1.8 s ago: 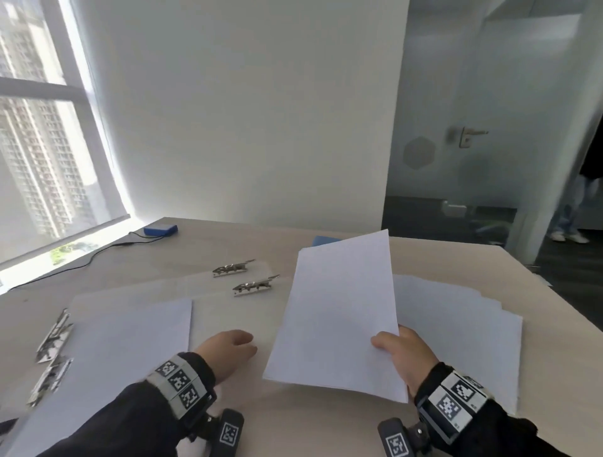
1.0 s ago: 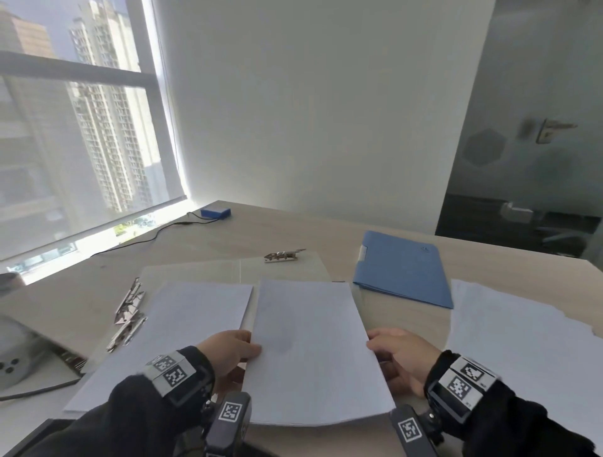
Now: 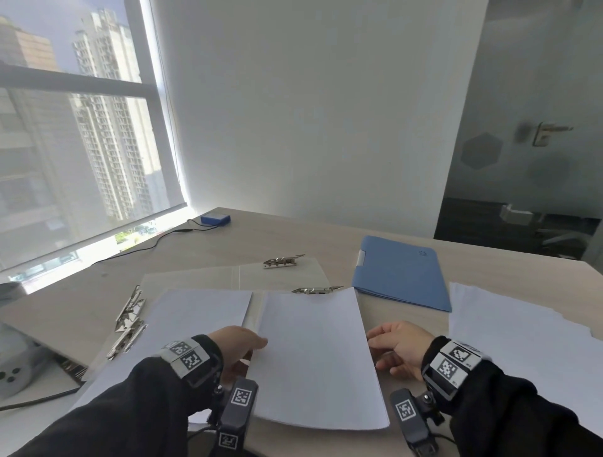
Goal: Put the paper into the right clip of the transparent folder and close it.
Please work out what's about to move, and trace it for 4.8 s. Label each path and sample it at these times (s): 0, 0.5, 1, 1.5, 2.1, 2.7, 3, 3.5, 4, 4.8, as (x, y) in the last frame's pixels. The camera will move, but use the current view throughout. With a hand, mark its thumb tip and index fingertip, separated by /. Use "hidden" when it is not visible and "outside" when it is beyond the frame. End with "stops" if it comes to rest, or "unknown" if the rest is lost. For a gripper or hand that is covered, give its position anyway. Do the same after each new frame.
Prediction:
white paper sheets: (316, 358) (314, 359) (311, 360) (310, 361) (310, 360) (310, 360) (310, 360) (310, 360) (310, 360) (351, 325)
transparent clip folder: (245, 351) (245, 351) (245, 351) (245, 351) (245, 351) (245, 351) (245, 351) (245, 351) (245, 351) (283, 327)
left hand: (265, 345)/(262, 352) (260, 318)/(259, 323) (254, 309)/(259, 310) (251, 309)/(259, 308) (250, 313)/(260, 309) (250, 313)/(259, 309) (252, 312)/(260, 309) (252, 316)/(260, 310) (253, 318)/(262, 313) (296, 306)/(308, 305)
right hand: (368, 344)/(365, 343) (366, 329)/(364, 335) (358, 313)/(358, 318) (352, 295)/(351, 300) (351, 281)/(349, 286) (310, 286)/(301, 281) (309, 300)/(296, 283) (308, 298)/(302, 284) (376, 323)/(370, 316) (406, 357)/(397, 350)

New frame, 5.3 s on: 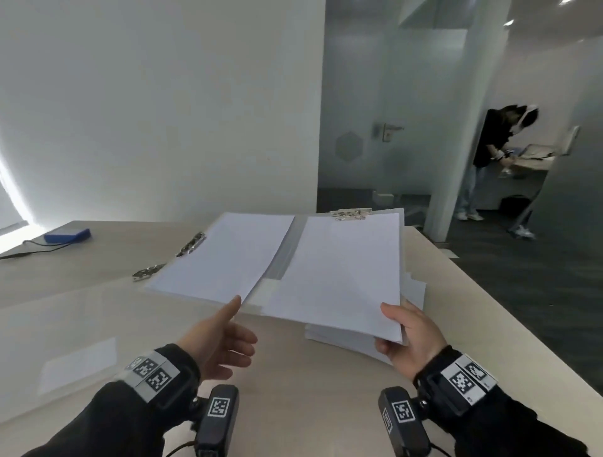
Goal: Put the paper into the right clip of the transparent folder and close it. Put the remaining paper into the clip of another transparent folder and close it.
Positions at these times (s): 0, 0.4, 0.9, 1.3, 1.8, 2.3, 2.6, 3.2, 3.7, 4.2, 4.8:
white paper sheets: (341, 271) (356, 299) hidden hidden hidden hidden hidden hidden hidden hidden hidden
transparent clip folder: (278, 264) (314, 280) (343, 288) (307, 265) (274, 250) (292, 252) (297, 254) stops
white paper sheets: (363, 337) (363, 337) (363, 337) (363, 337) (363, 337) (363, 337) (363, 337) (393, 303) (391, 306) (391, 307) (405, 310)
left hand: (244, 300)/(254, 340) (277, 300)/(285, 289) (286, 307)/(290, 306) (261, 283)/(264, 282) (240, 253)/(237, 260) (270, 277)/(268, 268) (319, 304)/(316, 290) (354, 334)/(349, 311) (356, 338)/(349, 314) (355, 334)/(345, 309) (353, 334)/(341, 310)
right hand: (376, 307)/(373, 294) (396, 324)/(391, 319) (382, 321)/(371, 311) (387, 292)/(376, 290) (419, 308)/(411, 302) (430, 321)/(422, 312) (432, 319)/(427, 314) (433, 318)/(425, 321) (425, 325)/(422, 334) (426, 331)/(425, 335) (447, 340)/(444, 344)

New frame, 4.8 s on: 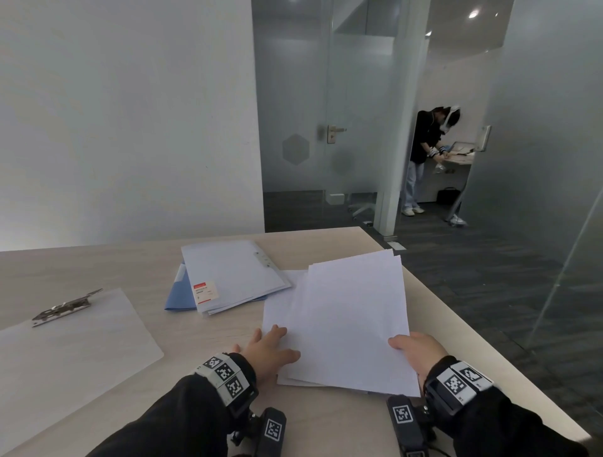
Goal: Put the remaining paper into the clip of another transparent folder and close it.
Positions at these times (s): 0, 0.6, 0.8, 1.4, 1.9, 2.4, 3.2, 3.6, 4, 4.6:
white paper sheets: (347, 322) (355, 311) (343, 279) (347, 303) (271, 298) (192, 310) outside outside outside outside
transparent clip folder: (61, 367) (61, 367) (61, 367) (61, 367) (61, 367) outside (29, 403) stops
left hand: (298, 354)/(287, 328) (289, 316)/(275, 303) (288, 277)/(286, 265) (296, 339)/(300, 334) (203, 331)/(217, 343) outside outside outside outside outside
right hand: (391, 344)/(390, 348) (399, 333)/(390, 328) (392, 321)/(382, 312) (370, 340)/(364, 332) (311, 336)/(302, 333) (222, 342)/(211, 340) (12, 432)/(2, 434) outside outside outside

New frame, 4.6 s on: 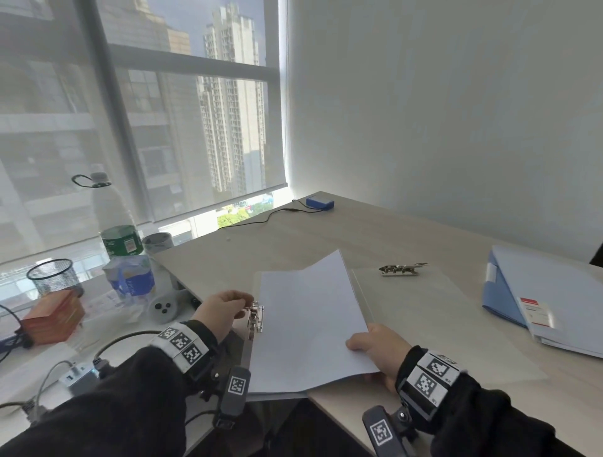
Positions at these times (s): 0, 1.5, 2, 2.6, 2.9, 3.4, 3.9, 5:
white paper sheets: (306, 328) (294, 312) stops
left hand: (240, 302)/(253, 303) (373, 313)/(378, 317) (593, 383)/(597, 386) outside outside outside outside outside
right hand: (346, 345)/(346, 344) (525, 366)/(505, 361) outside outside outside outside outside outside

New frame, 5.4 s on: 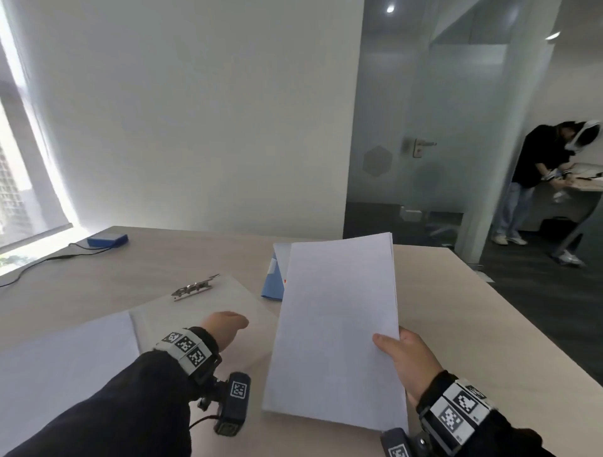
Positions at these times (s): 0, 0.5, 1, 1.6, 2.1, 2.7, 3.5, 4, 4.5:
transparent clip folder: (143, 339) (127, 392) stops
white paper sheets: (337, 332) (238, 346) (206, 385) (205, 372) (203, 372) (193, 375) stops
left hand: (246, 321)/(244, 321) (183, 345)/(188, 369) (161, 391)/(148, 394) (155, 348)/(153, 357) (142, 351)/(145, 353) (135, 351)/(142, 353) (135, 357)/(137, 353) (135, 358)/(139, 353) (139, 353)/(141, 350)
right hand: (374, 337)/(364, 330) (278, 344)/(270, 342) (258, 353)/(252, 358) (266, 330)/(264, 332) (255, 321)/(252, 320) (227, 285)/(227, 288) (205, 306)/(198, 295) (202, 321)/(194, 300) (248, 313)/(252, 304)

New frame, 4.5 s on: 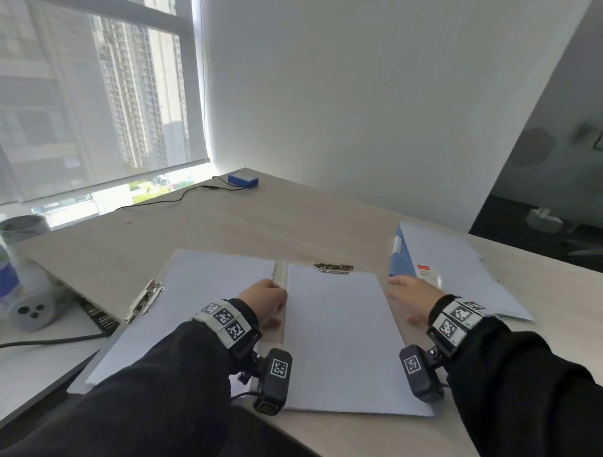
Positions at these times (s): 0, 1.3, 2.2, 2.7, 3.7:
white paper sheets: (193, 306) (293, 258) (509, 247) hidden hidden
transparent clip folder: (273, 330) (354, 266) (533, 296) (506, 300) (454, 257)
white paper sheets: (349, 337) (430, 280) (583, 331) hidden hidden
left hand: (284, 296)/(285, 294) (335, 262)/(352, 285) (465, 282)/(478, 279) (440, 302)/(441, 304) (423, 256)/(416, 256)
right hand: (388, 291)/(387, 282) (488, 333)/(472, 310) outside outside/(576, 339) (510, 291)/(508, 294)

